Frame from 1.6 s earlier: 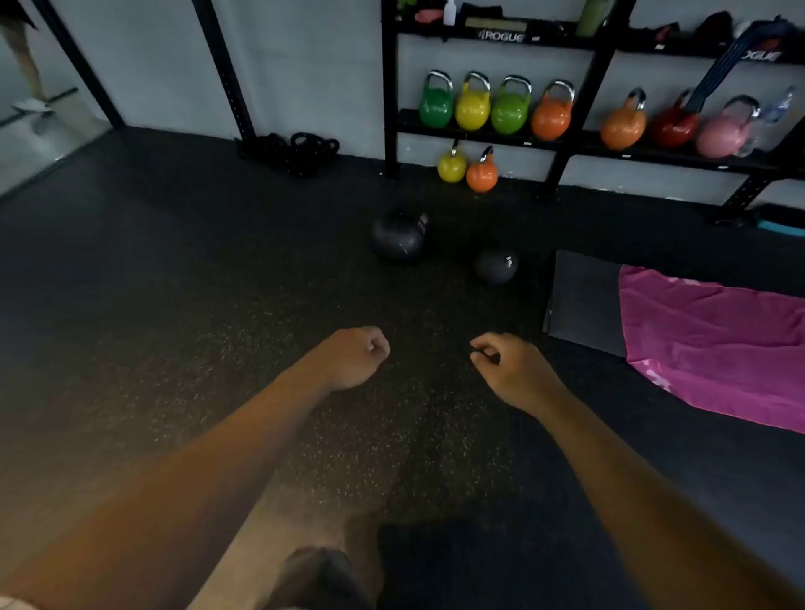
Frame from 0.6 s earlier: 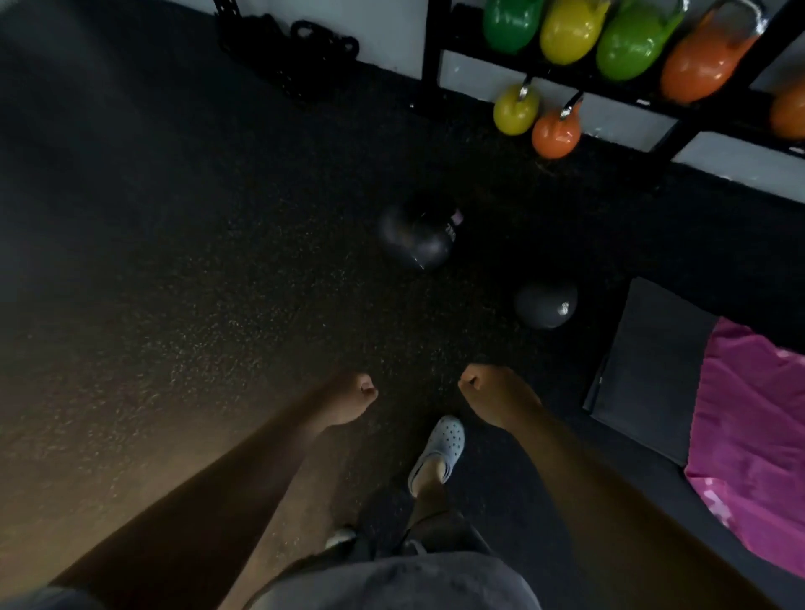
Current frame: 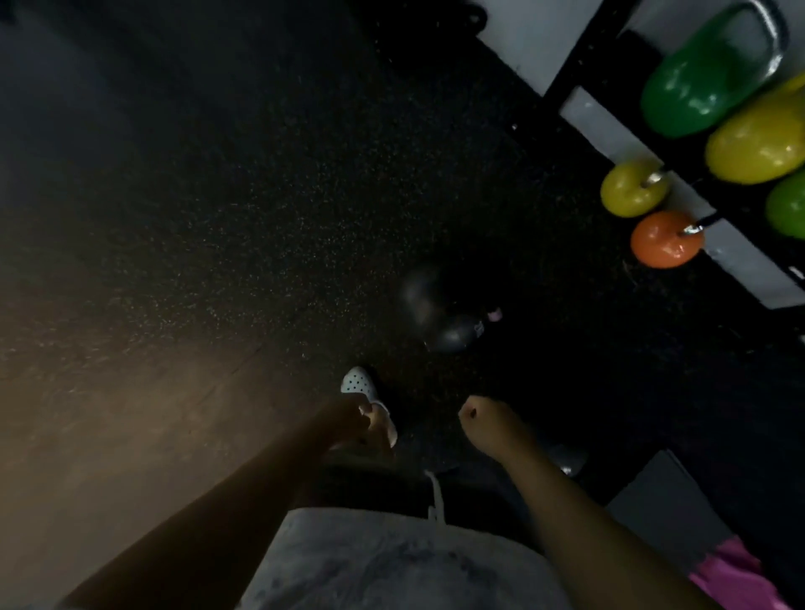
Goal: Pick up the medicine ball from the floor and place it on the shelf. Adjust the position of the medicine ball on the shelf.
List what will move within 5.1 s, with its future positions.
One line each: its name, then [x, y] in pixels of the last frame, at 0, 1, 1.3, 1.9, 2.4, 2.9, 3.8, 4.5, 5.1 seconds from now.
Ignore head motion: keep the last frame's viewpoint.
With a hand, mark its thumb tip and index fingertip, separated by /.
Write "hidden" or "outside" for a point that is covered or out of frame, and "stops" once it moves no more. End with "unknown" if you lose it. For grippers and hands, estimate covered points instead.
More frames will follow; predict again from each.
black 2KG medicine ball: [445, 306] [441, 301] [463, 274] outside hidden hidden hidden hidden hidden
left hand: [356, 396]/[355, 390] [396, 303]/[402, 315] [412, 266]/[418, 275] outside unknown
right hand: [463, 409]/[464, 424] [468, 261]/[470, 280] [500, 226]/[491, 246] outside unknown

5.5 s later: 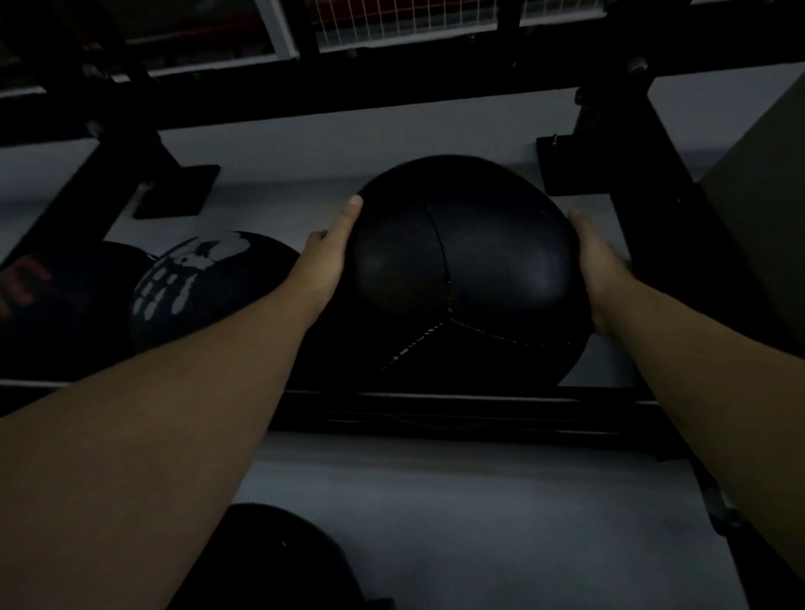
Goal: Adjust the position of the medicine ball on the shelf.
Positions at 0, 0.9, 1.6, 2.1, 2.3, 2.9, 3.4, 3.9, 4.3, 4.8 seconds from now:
large black stitched medicine ball: [459, 277] [468, 224] [607, 196] outside outside outside outside outside hidden hidden
left hand: [363, 188]/[352, 229] [307, 110]/[366, 163] [157, 44]/[283, 175] [170, 599]/[287, 516] [280, 596]/[330, 548] [466, 609]/[438, 545] outside/[434, 550] outside unknown
right hand: [562, 211]/[532, 240] [633, 110]/[600, 171] outside unknown

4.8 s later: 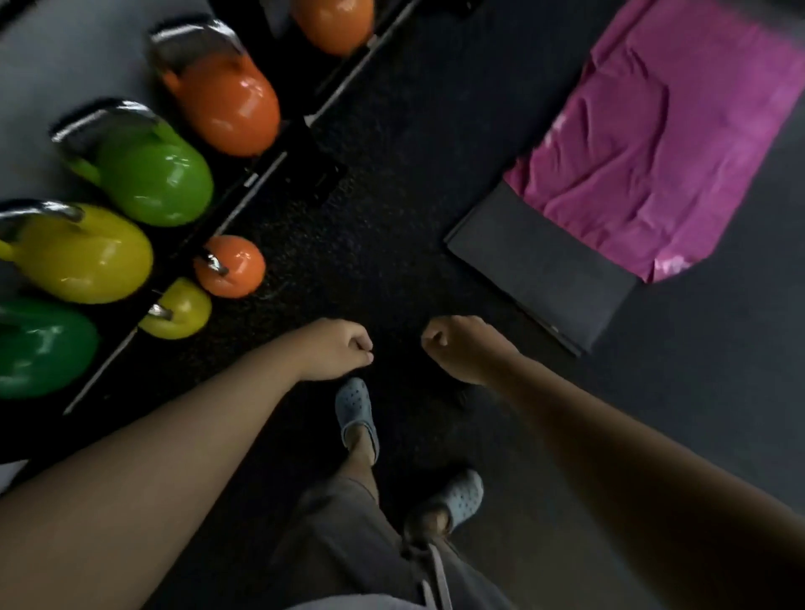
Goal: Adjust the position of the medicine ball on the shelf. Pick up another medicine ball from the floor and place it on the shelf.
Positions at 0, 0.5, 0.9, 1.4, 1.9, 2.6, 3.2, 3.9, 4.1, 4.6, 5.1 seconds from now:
small black 6KG slam ball: hidden [480, 369] [480, 369] [475, 369] [521, 303] hidden hidden hidden hidden hidden hidden
left hand: [383, 360]/[382, 355] [460, 405]/[460, 410] [434, 369]/[435, 373] [464, 334]/[468, 349] [484, 247]/[505, 266] unknown
right hand: [435, 341]/[427, 347] [543, 412]/[534, 415] [513, 409]/[504, 411] [511, 375]/[493, 372] [582, 283]/[555, 286] unknown

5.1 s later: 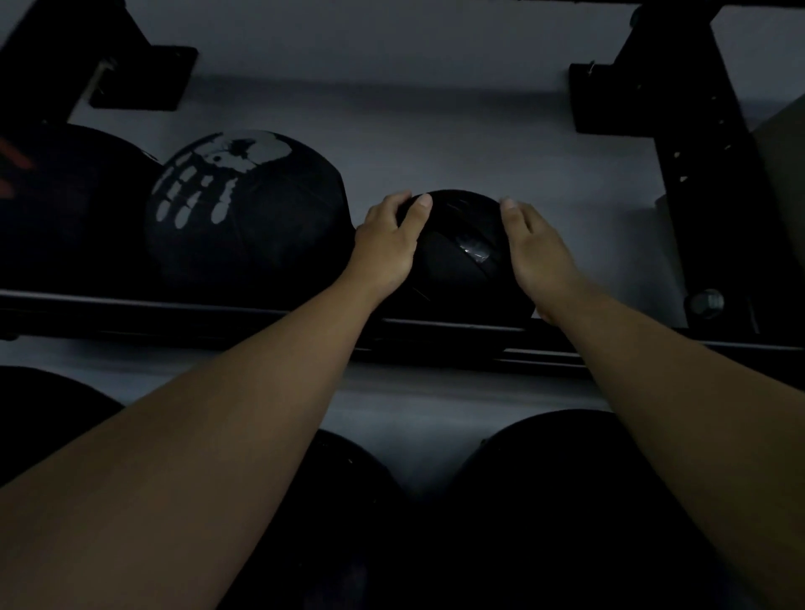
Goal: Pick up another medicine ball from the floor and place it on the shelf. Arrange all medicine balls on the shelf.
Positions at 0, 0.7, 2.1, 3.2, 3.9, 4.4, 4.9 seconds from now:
black 2KG medicine ball: [321, 535] [321, 535] [321, 535] outside outside outside outside
large black stitched medicine ball: [591, 528] [591, 528] outside [621, 602] stops
left hand: [426, 195]/[411, 191] [425, 266]/[410, 215] [632, 485]/[499, 466] [277, 439]/[222, 423] [264, 419]/[256, 454] [193, 458]/[201, 471] [218, 430]/[221, 462]
right hand: [507, 198]/[491, 204] [492, 240]/[503, 217] outside [367, 470]/[388, 448] [330, 420]/[357, 457] [318, 497]/[343, 475] [307, 435]/[333, 450]

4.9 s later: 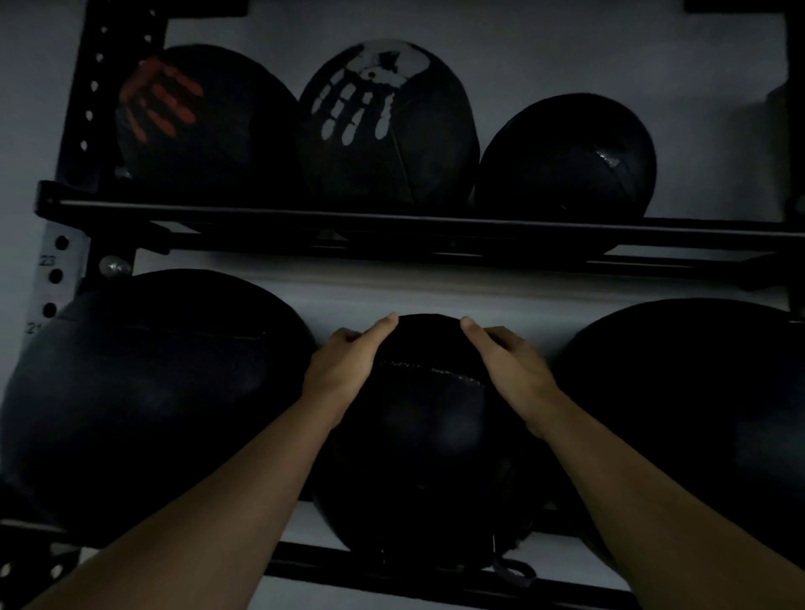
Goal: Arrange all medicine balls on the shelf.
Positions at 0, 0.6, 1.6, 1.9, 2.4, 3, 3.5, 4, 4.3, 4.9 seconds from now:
left hand: [394, 312]/[378, 342] [370, 344]/[363, 339] [377, 350]/[348, 352] [383, 353]/[377, 330] [364, 349]/[362, 320] [282, 377]/[284, 328] [191, 340]/[193, 285] [98, 314]/[137, 272] [71, 297]/[110, 281] [89, 302]/[114, 277]
right hand: [465, 315]/[466, 332] [467, 334]/[478, 335] [456, 338]/[458, 321] [454, 361]/[460, 324] [503, 345]/[520, 309] [574, 354]/[611, 322] [271, 330]/[309, 300] [160, 312]/[232, 292] [138, 296]/[223, 277] [146, 305]/[226, 282]

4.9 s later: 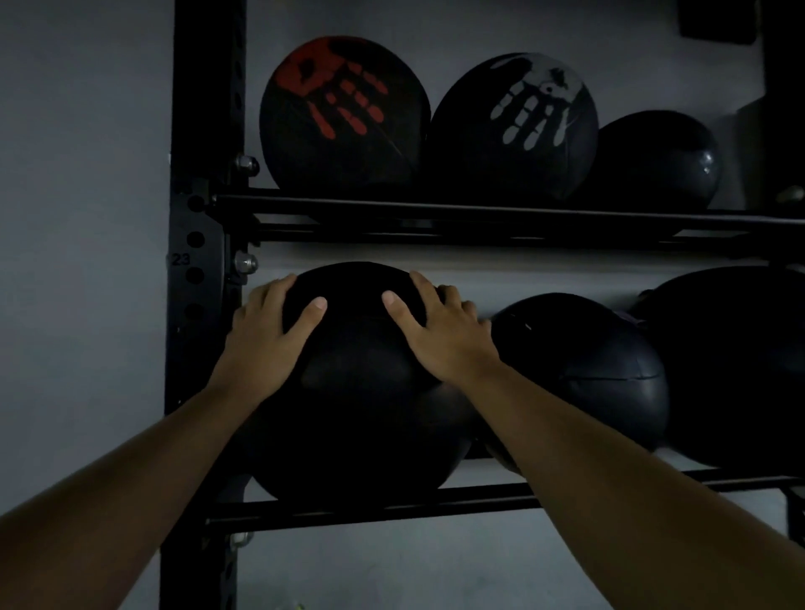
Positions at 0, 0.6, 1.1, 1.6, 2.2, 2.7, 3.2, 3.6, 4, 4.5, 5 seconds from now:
left hand: [323, 299]/[300, 273] [460, 305]/[452, 269] [670, 194]/[649, 164] [706, 116]/[678, 94] [680, 122]/[657, 109] [628, 87]/[606, 61] [516, 86]/[489, 73] [507, 86]/[483, 71] [354, 49]/[339, 41] [331, 84]/[314, 48] [340, 102]/[315, 56]
right hand: [389, 297]/[412, 273] [554, 298]/[558, 274] [717, 177]/[709, 157] [738, 129]/[725, 135] [708, 125]/[691, 129] [671, 101]/[655, 84] [557, 87]/[544, 58] [546, 80]/[538, 61] [424, 63]/[419, 41] [372, 84]/[386, 50] [385, 111]/[396, 77]

